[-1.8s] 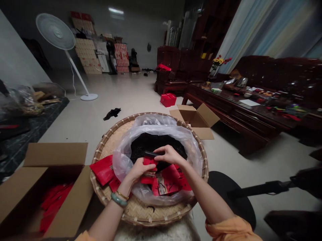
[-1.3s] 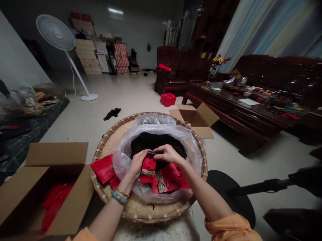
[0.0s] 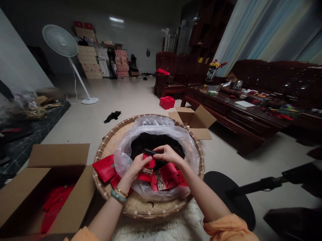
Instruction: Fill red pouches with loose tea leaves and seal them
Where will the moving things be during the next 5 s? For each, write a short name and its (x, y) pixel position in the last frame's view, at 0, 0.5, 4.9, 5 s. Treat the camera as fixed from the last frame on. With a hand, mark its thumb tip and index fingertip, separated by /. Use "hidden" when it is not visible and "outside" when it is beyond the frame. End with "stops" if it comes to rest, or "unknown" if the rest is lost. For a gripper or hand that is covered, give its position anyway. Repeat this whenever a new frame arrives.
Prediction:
black corded heat sealer: (152, 153) (163, 152) (170, 156) (170, 156)
left hand: (153, 156)/(153, 156) (148, 153)/(148, 156) (89, 186)/(84, 196) (101, 179)/(101, 183)
right hand: (154, 157)/(152, 153) (163, 158)/(162, 151) (175, 171)/(168, 171) (170, 168)/(163, 167)

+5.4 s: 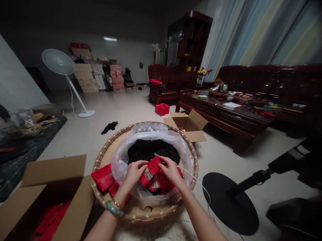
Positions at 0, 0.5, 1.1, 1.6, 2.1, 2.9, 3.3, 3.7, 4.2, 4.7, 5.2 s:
red tea pouch: (150, 171) (155, 176) (159, 178) (153, 172) (148, 165) (147, 160) (147, 161) (139, 159) (134, 158) stops
left hand: (147, 165)/(150, 163) (150, 174)/(152, 172) (153, 189)/(153, 180) (151, 166)/(154, 167) (147, 157)/(149, 158) (139, 152)/(143, 151) (144, 168)/(147, 153) (142, 162)/(136, 154) (139, 160)/(131, 154) stops
right hand: (160, 164)/(157, 156) (161, 170)/(159, 168) (164, 183)/(162, 173) (161, 163)/(158, 158) (153, 154)/(153, 153) (153, 155)/(146, 159) (150, 150)/(144, 159) (154, 148)/(154, 142) (140, 155)/(139, 142) (140, 161)/(142, 144) (139, 163)/(142, 143)

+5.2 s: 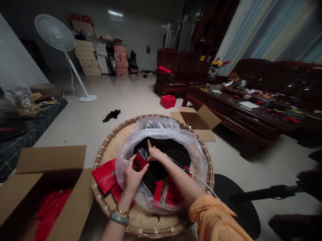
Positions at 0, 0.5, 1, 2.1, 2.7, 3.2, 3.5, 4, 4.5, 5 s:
red tea pouch: (140, 160) (140, 160) (141, 160) (148, 161) (149, 163) (149, 164) (148, 164) (148, 164) (142, 163) (147, 166)
handful of loose tea leaves: hidden (153, 146) (154, 151) (163, 149) (159, 152) (156, 153) (155, 154) (154, 155) hidden hidden
left hand: (146, 164)/(136, 155) (145, 164)/(136, 155) (146, 164)/(137, 155) (151, 165)/(146, 154) (152, 166)/(147, 156) (152, 167)/(147, 156) (152, 166)/(146, 156) (153, 166)/(146, 156) (150, 163)/(137, 155) (149, 169)/(148, 160)
right hand: (146, 164)/(149, 140) (149, 152)/(153, 141) (157, 144)/(153, 145) (167, 140)/(161, 139) (165, 142)/(154, 144) (162, 142)/(152, 147) (163, 141)/(152, 146) (162, 135)/(153, 140) (154, 154)/(150, 152) (156, 163)/(152, 164)

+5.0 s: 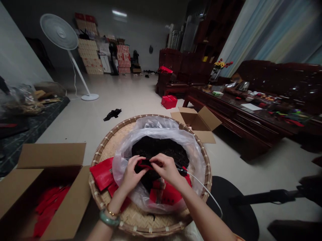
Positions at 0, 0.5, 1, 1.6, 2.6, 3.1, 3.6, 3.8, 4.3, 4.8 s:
black corded heat sealer: (179, 168) (179, 168) (166, 160) (168, 157) (158, 153) stops
red tea pouch: (144, 165) (150, 170) (148, 170) (149, 172) (149, 168) (148, 170) (147, 170) (147, 170) (150, 169) (150, 171)
left hand: (146, 168)/(145, 159) (149, 157)/(148, 160) (156, 166)/(154, 162) (157, 168)/(156, 165) (150, 149)/(154, 150) (149, 150)/(152, 151) (148, 151)/(152, 152) (149, 151)/(152, 151) (157, 163)/(156, 158) (158, 164)/(157, 158)
right hand: (153, 163)/(149, 163) (153, 156)/(153, 160) (162, 165)/(162, 155) (169, 165)/(167, 157) (159, 157)/(156, 153) stops

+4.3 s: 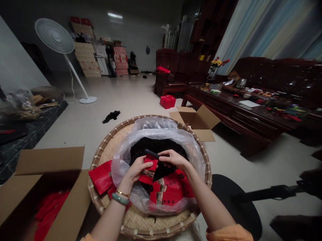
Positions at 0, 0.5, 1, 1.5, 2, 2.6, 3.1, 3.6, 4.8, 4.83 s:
black corded heat sealer: (154, 155) (154, 156) (156, 150) (161, 148) (168, 145) (169, 146) (170, 147) (172, 154) (180, 164) (180, 164)
red tea pouch: (149, 170) (149, 173) (149, 170) (150, 171) (150, 168) (120, 160) hidden hidden hidden hidden
left hand: (155, 164)/(155, 159) (156, 165)/(156, 159) (155, 164)/(155, 161) (154, 156)/(154, 160) (148, 153)/(159, 156) (115, 147)/(116, 136) (142, 142)/(146, 141) (165, 188)/(166, 177) (163, 190)/(162, 186) (163, 190)/(162, 185)
right hand: (159, 159)/(156, 157) (158, 159)/(156, 156) (159, 154)/(158, 151) (155, 159)/(158, 152) (159, 155)/(163, 150) (165, 151)/(166, 152) (166, 151)/(167, 152) (172, 159)/(173, 152) (174, 186)/(171, 177) (174, 185)/(171, 178)

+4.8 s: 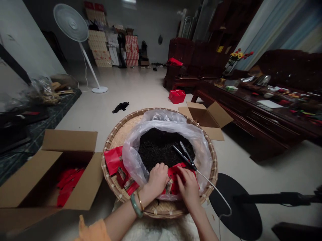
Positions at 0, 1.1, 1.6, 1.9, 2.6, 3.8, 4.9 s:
red tea pouch: (172, 174) (174, 176) (176, 177) (171, 171) (171, 177) (169, 177) (164, 173)
left hand: (168, 178)/(167, 174) (170, 173)/(168, 173) (172, 168)/(170, 171) (170, 158)/(170, 164) (173, 162)/(173, 167) (170, 161)/(170, 168) (167, 158)/(168, 165)
right hand: (180, 175)/(176, 168) (180, 181)/(178, 167) (178, 169)/(178, 170) (176, 158)/(175, 160) (175, 160)/(174, 163) (174, 163)/(173, 165) (169, 160)/(167, 162)

